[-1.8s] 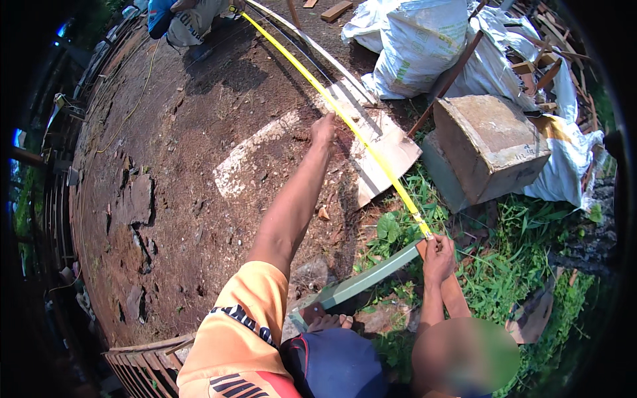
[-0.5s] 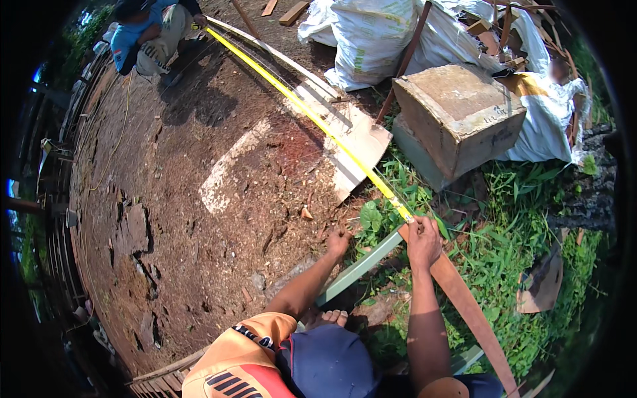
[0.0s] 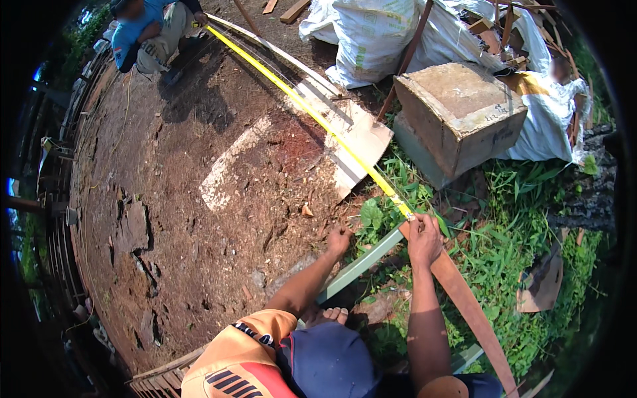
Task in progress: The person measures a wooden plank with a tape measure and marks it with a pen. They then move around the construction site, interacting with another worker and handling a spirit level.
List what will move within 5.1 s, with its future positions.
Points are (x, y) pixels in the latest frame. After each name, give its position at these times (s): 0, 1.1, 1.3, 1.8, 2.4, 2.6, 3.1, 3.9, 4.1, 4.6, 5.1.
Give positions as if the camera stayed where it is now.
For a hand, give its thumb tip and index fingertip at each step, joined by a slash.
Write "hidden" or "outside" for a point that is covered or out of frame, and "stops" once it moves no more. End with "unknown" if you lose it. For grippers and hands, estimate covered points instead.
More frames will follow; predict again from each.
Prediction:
yellow tape measure: (318, 117) (323, 128) (306, 127) (244, 157) (213, 88) (219, 113) (233, 141) (244, 105) (278, 77) (305, 85) (335, 87)
left hand: (351, 229)/(349, 233) (118, 86)/(88, 95) (92, 110)/(69, 123) (85, 91)/(57, 105) unknown
right hand: (415, 220)/(417, 218) (412, 221)/(414, 219) (405, 230)/(406, 228) (328, 262)/(331, 258) (343, 241)/(345, 239) (328, 258)/(332, 251) (330, 255)/(332, 252) (381, 243)/(383, 244) (445, 249)/(447, 249) (469, 271)/(468, 269) (478, 286)/(477, 287)

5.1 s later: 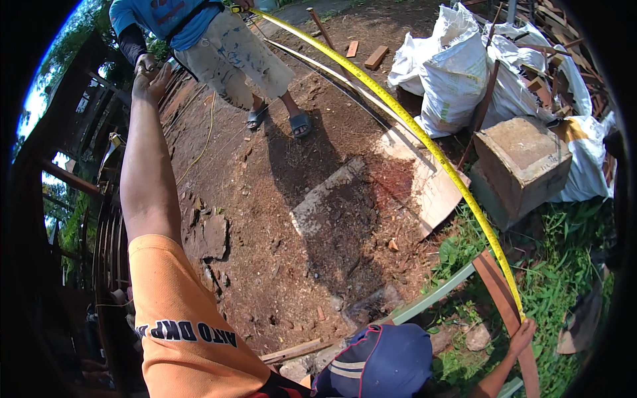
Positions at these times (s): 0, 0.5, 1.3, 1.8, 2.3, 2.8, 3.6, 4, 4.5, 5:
yellow tape measure: (422, 136) (446, 188) (433, 206) (414, 195) (411, 208) (428, 202) (428, 208) (432, 210) stops
blue pen: hidden hidden (457, 240) (445, 256) (448, 259) (489, 270) (494, 263) (488, 265) (485, 270) (485, 270)
right hand: (528, 319)/(527, 321) (523, 324)/(522, 325) (510, 319)/(511, 318) (451, 257)/(458, 255) (447, 264)/(450, 264) (481, 276)/(491, 280) (494, 259)/(487, 261) (480, 265)/(482, 264) stops

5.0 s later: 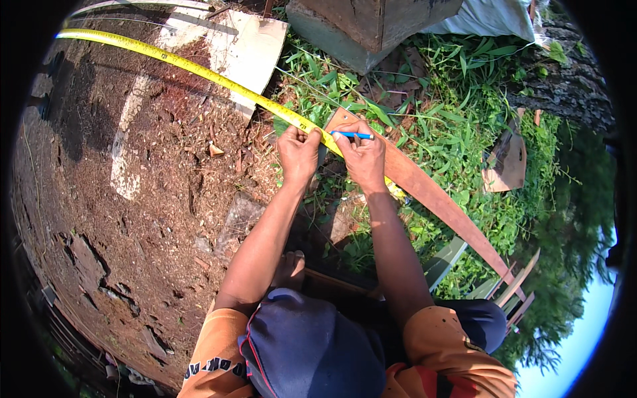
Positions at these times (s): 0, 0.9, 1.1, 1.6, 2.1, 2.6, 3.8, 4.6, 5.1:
yellow tape measure: (237, 89) (250, 66) (253, 67) (251, 64) (250, 65) (251, 65) (179, 127) hidden hidden
blue pen: (352, 135) (414, 115) (370, 111) (368, 112) (368, 115) (367, 114) (420, 113) (369, 121) (367, 122)
left hand: (317, 128)/(315, 134) (336, 110)/(335, 107) (330, 106)/(331, 106) (330, 106)/(329, 105) (331, 106)/(328, 107) (330, 106)/(328, 107) (246, 138)/(248, 135) (71, 151)/(64, 159) (180, 175)/(161, 161)
right hand: (337, 136)/(342, 135) (391, 108)/(395, 109) (356, 106)/(362, 109) (351, 109)/(356, 110) (352, 111)/(358, 111) (351, 112)/(356, 112) (401, 105)/(401, 105) (355, 119)/(356, 116) (354, 117)/(356, 115)

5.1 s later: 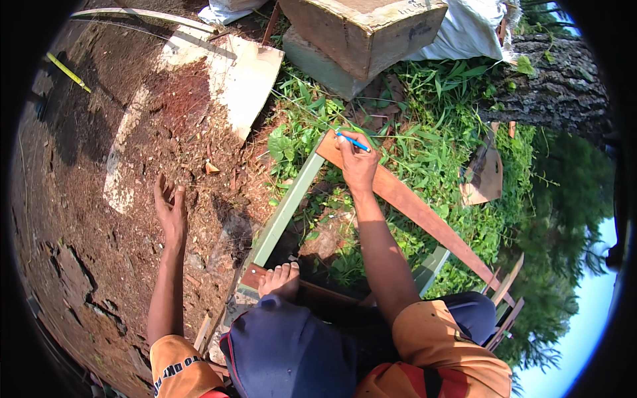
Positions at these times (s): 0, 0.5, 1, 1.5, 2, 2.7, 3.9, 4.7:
blue pen: (353, 142) (352, 140) (351, 140) (352, 139) (351, 138) (343, 155) (352, 130) (312, 109)
left hand: (180, 187)/(161, 174) (282, 250)/(264, 227) (275, 249)/(264, 227) (274, 249)/(263, 227) (276, 248)/(264, 227) (276, 246)/(264, 227) (286, 240)/(271, 229) (288, 233)/(273, 230)
right hand: (342, 138)/(343, 136) (341, 137)/(342, 134) (340, 137)/(342, 134) (340, 138)/(341, 135) (341, 137)/(342, 134) (329, 153)/(329, 153) (342, 128)/(338, 123) (298, 106)/(294, 102)

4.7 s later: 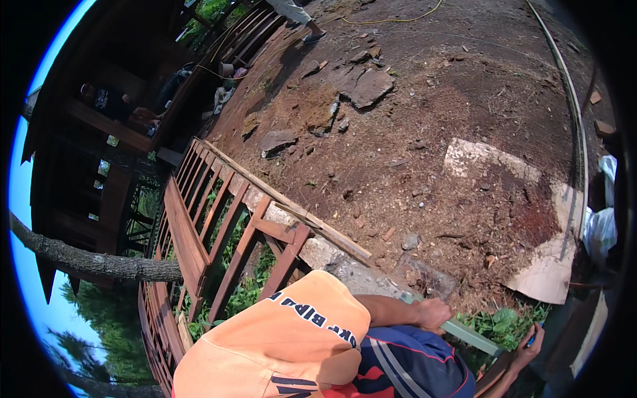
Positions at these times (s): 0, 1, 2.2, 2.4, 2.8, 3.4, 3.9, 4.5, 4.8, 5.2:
blue pen: (530, 340) (497, 384) outside (473, 376) (564, 238) (615, 158) (540, 359) (516, 350) (501, 353) (478, 265)
left hand: (440, 332)/(442, 318) (447, 279)/(439, 268) (449, 239)/(448, 235) (406, 202)/(400, 208) (478, 118)/(471, 131) (441, 142)/(422, 151) (467, 145)/(470, 151) (594, 198)/(584, 195) unknown
right hand: (534, 330)/(536, 326) (478, 376)/(501, 378) (458, 387)/(482, 397) (462, 349)/(478, 373) (567, 221)/(566, 237) (606, 132)/(603, 148) (557, 334)/(543, 332) (531, 340)/(531, 327) (515, 343)/(516, 329) (496, 254)/(491, 237)

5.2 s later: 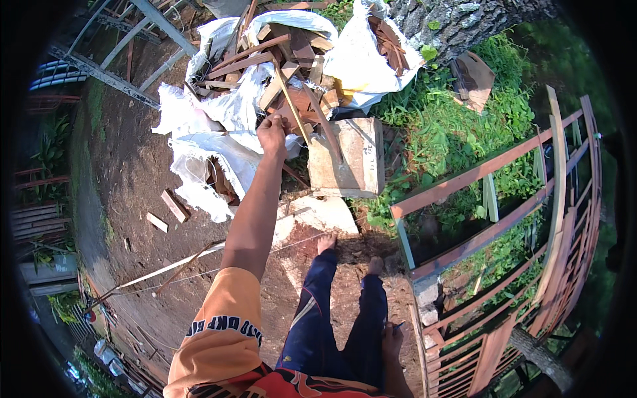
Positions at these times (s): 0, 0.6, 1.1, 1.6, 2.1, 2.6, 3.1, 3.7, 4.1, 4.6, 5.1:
blue pen: (398, 325) (390, 300) (384, 282) (396, 227) (394, 223) (391, 224) (391, 224) (398, 213) (395, 212) (397, 220) hidden
triangular wood offcut: (295, 105) (295, 105) (361, 264) (383, 218) (382, 213) (383, 213) (382, 213) (383, 214) (383, 214) (382, 213) (352, 274)
left hand: (277, 115)/(280, 116) (271, 120)/(270, 107) (348, 263)/(346, 245) (380, 219)/(379, 209) (376, 208)/(375, 204) (379, 208)/(376, 203) (378, 209)/(376, 203) (378, 209)/(377, 203) (379, 210)/(378, 204) (377, 208)/(376, 202) (342, 265)/(344, 261)
right hand: (390, 324)/(385, 325) (359, 324)/(354, 326) (380, 280)/(373, 278) (390, 228)/(393, 226) (392, 224)/(395, 220) (390, 226)/(393, 219) (391, 227)/(393, 219) (396, 212)/(395, 208) (392, 212)/(392, 207) (396, 223)/(396, 219) (402, 312)/(401, 312)

